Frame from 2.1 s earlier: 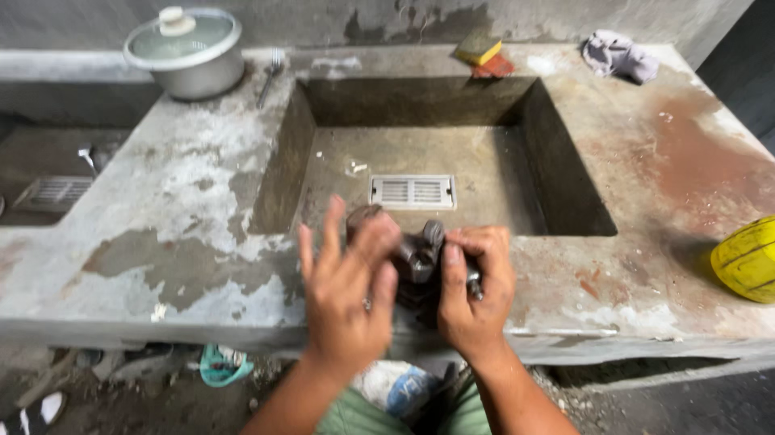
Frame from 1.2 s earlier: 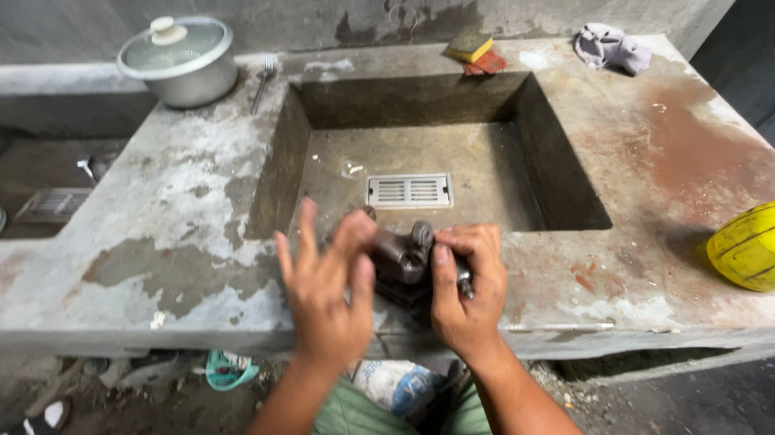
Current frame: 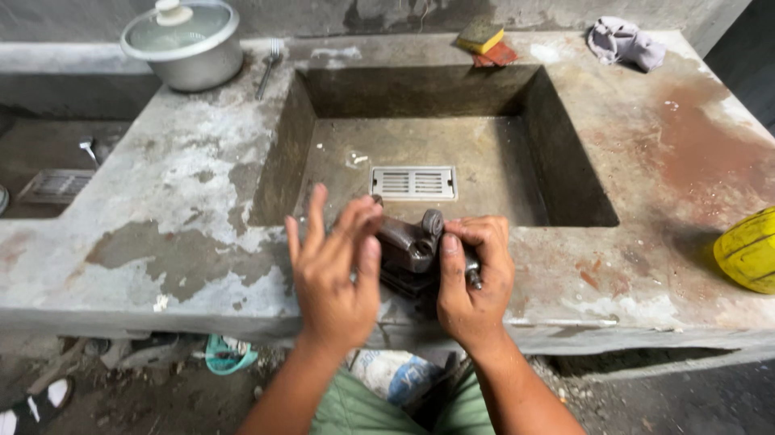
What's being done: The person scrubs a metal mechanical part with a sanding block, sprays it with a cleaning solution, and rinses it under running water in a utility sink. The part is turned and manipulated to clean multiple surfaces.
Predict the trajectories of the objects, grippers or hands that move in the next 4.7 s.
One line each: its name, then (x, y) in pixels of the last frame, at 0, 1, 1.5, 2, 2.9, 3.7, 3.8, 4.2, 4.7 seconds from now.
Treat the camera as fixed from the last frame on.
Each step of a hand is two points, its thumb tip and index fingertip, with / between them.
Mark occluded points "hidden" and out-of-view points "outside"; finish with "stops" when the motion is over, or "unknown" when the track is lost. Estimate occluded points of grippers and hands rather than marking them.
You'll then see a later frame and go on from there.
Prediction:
rusty metal brake caliper: (412, 250) (421, 241) (422, 235) (426, 232) (421, 231) (418, 230) (424, 233) (421, 233) (418, 227)
reddish-brown sandpaper piece: hidden (367, 228) (381, 242) hidden hidden hidden hidden hidden hidden
left hand: (372, 246)/(381, 223) (383, 251)/(374, 210) (389, 253)/(387, 213) (413, 260)/(396, 218) (401, 252)/(382, 201) (422, 269)/(406, 225) (398, 249)/(386, 204) (384, 233)/(372, 194) (415, 262)/(402, 216)
right hand: (449, 235)/(450, 233) (473, 231)/(470, 226) (477, 225)/(474, 220) (476, 224)/(475, 221) (467, 232)/(468, 223) stops

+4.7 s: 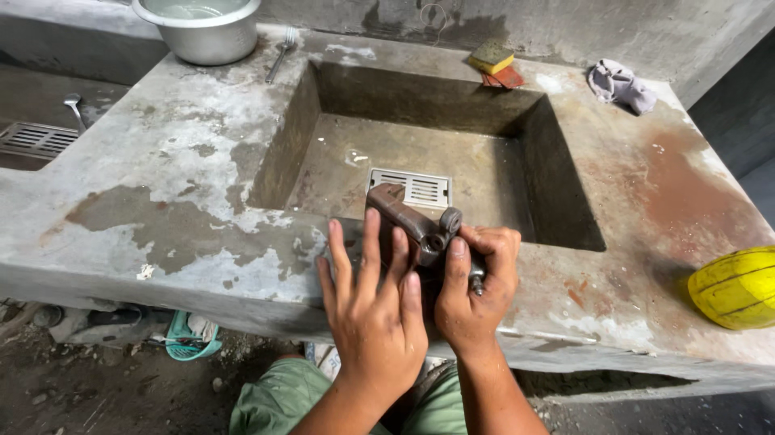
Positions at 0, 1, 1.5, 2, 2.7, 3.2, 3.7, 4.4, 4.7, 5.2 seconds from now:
rusty metal brake caliper: (415, 230) (415, 232) (417, 227) (413, 235) (421, 236) (427, 232) (427, 225) (436, 232) (451, 236) (457, 239)
reddish-brown sandpaper piece: hidden hidden hidden hidden hidden hidden hidden (412, 273) (366, 243) (360, 241)
left hand: (408, 263)/(400, 217) (389, 246)/(379, 199) (410, 270)/(401, 219) (383, 235)/(373, 193) (374, 241)/(370, 203) (391, 244)/(374, 207) (400, 256)/(376, 221) (408, 302)/(408, 269) (367, 255)/(379, 237) (355, 240)/(372, 229)
right hand: (460, 240)/(461, 235) (456, 240)/(459, 236) (459, 239)/(463, 233) (456, 240)/(461, 235) (464, 235)/(468, 233) (478, 230)/(480, 227) (479, 230)/(481, 225) (492, 227)/(499, 214) (488, 270)/(530, 217) (503, 278)/(538, 225)

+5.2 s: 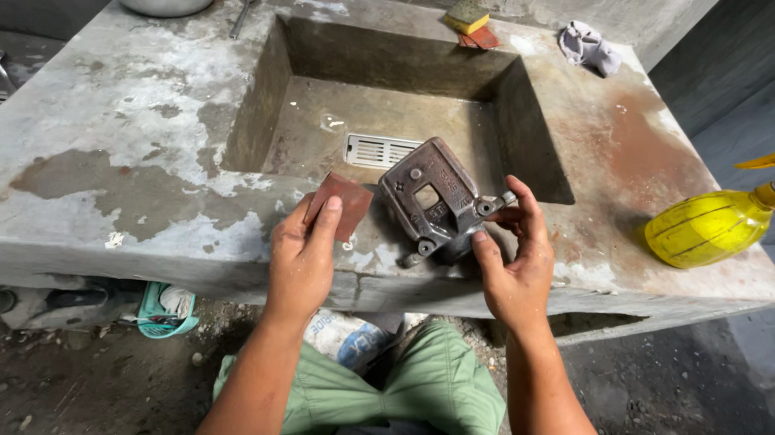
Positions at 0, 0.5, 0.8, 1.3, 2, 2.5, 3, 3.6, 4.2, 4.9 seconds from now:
rusty metal brake caliper: (436, 201) (438, 201) (436, 205) (425, 209) (424, 211) (426, 213) (424, 210) stops
reddish-brown sandpaper piece: (340, 205) (411, 211) (416, 218) (396, 239) hidden hidden (389, 229) (376, 221) hidden hidden
left hand: (335, 204)/(351, 194) (416, 231)/(420, 194) (404, 243)/(409, 215) (387, 273)/(391, 241) (371, 232)/(385, 210) (390, 243)/(402, 231) (400, 262)/(410, 243) (385, 252)/(394, 238) (378, 270)/(392, 247) (370, 252)/(389, 234)
right hand: (480, 236)/(513, 184) (484, 236)/(511, 178) (485, 240)/(511, 183) (478, 245)/(503, 187) (478, 243)/(505, 187) (480, 245)/(508, 192) (480, 247)/(514, 201) (474, 248)/(502, 196) stops

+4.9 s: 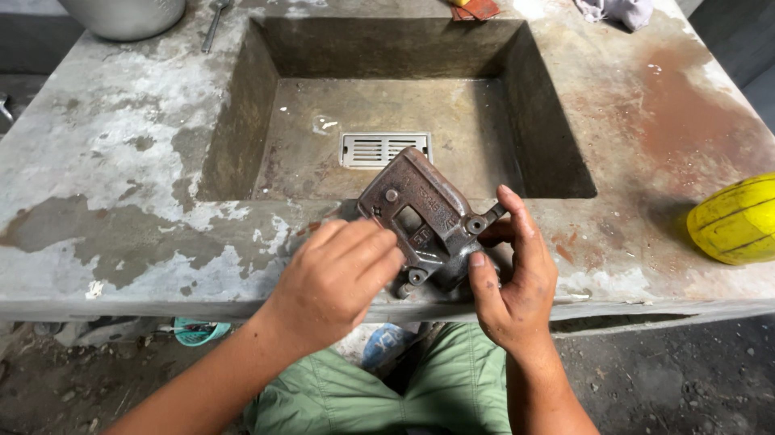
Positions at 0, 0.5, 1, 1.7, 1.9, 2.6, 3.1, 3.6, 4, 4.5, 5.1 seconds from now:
left hand: (370, 266)/(387, 245) (363, 254)/(380, 235) (386, 269)/(394, 250) (369, 248)/(387, 235) (363, 246)/(379, 226) (367, 243)/(382, 225) (379, 261)/(390, 251) (361, 243)/(381, 218) (358, 231)/(379, 219) (383, 263)/(396, 251) (362, 246)/(380, 224)

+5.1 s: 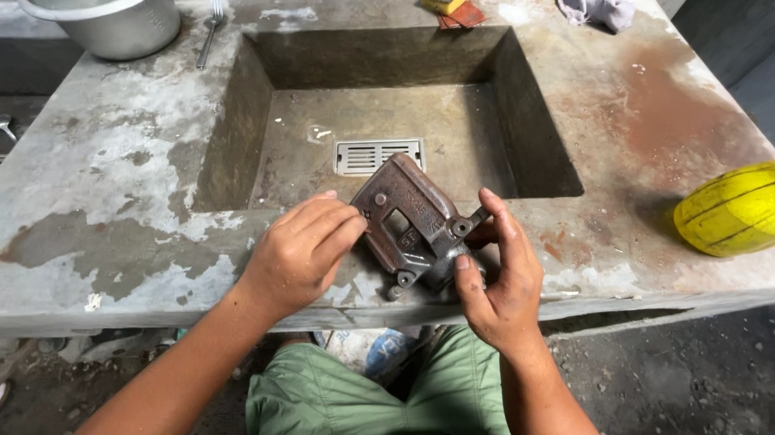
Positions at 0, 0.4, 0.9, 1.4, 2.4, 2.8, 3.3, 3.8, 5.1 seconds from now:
rusty metal brake caliper: (408, 220) (408, 219) (409, 219) (412, 217) (420, 209) (421, 209) (419, 221) (414, 221) (412, 223)
reddish-brown sandpaper piece: hidden hidden hidden hidden hidden hidden hidden (427, 280) (396, 263)
left hand: (357, 252)/(374, 230) (361, 255)/(374, 238) (381, 284)/(390, 266) (352, 216)/(349, 183) (440, 268)/(424, 215) (429, 254)/(420, 206) (428, 286)/(413, 235) (444, 302)/(426, 257) (425, 310)/(439, 278)
right hand: (463, 254)/(493, 198) (463, 252)/(490, 193) (465, 250)/(489, 192) (468, 250)/(496, 189) (478, 250)/(511, 190) (474, 245)/(505, 187) (484, 250)/(516, 195) (476, 253)/(504, 195) (473, 260)/(498, 204)

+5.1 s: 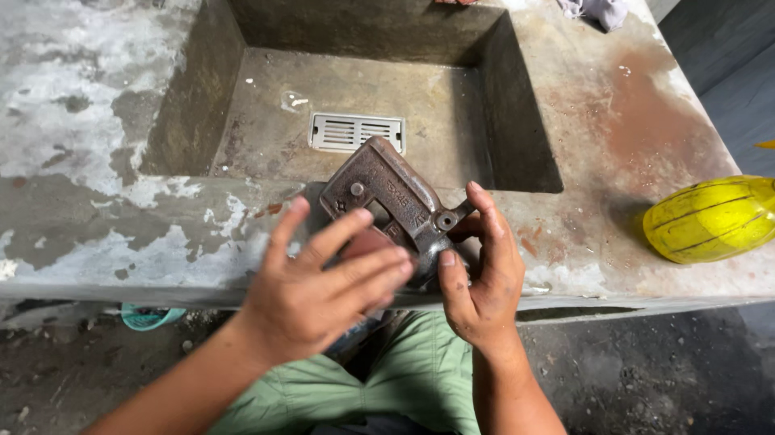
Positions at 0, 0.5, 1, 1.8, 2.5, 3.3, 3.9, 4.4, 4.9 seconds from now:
rusty metal brake caliper: (387, 205) (376, 214) (373, 195) (417, 203) (396, 224) (398, 207) (405, 177) (399, 170) (397, 169)
reddish-brown sandpaper piece: (369, 248) (318, 123) (324, 139) hidden hidden (259, 220) stops
yellow spray bottle: (711, 219) (711, 219) (711, 219) (711, 219) (711, 219) (711, 219) (575, 239) (549, 241) (557, 244)
left hand: (395, 297)/(412, 265) (319, 133)/(336, 101) (324, 127)/(337, 118) (382, 185)/(391, 169) (291, 230)/(293, 186) (368, 159)/(359, 163) (376, 121)/(366, 127) (367, 118)/(367, 87) (413, 145)/(379, 95)
right hand: (446, 249)/(478, 194) (443, 227)/(457, 161) (455, 194)/(460, 173) (464, 110)/(465, 99) (337, 128)/(326, 76) (754, 145)/outside (507, 191)/(506, 162) (493, 204)/(498, 191) (510, 206)/(502, 149)

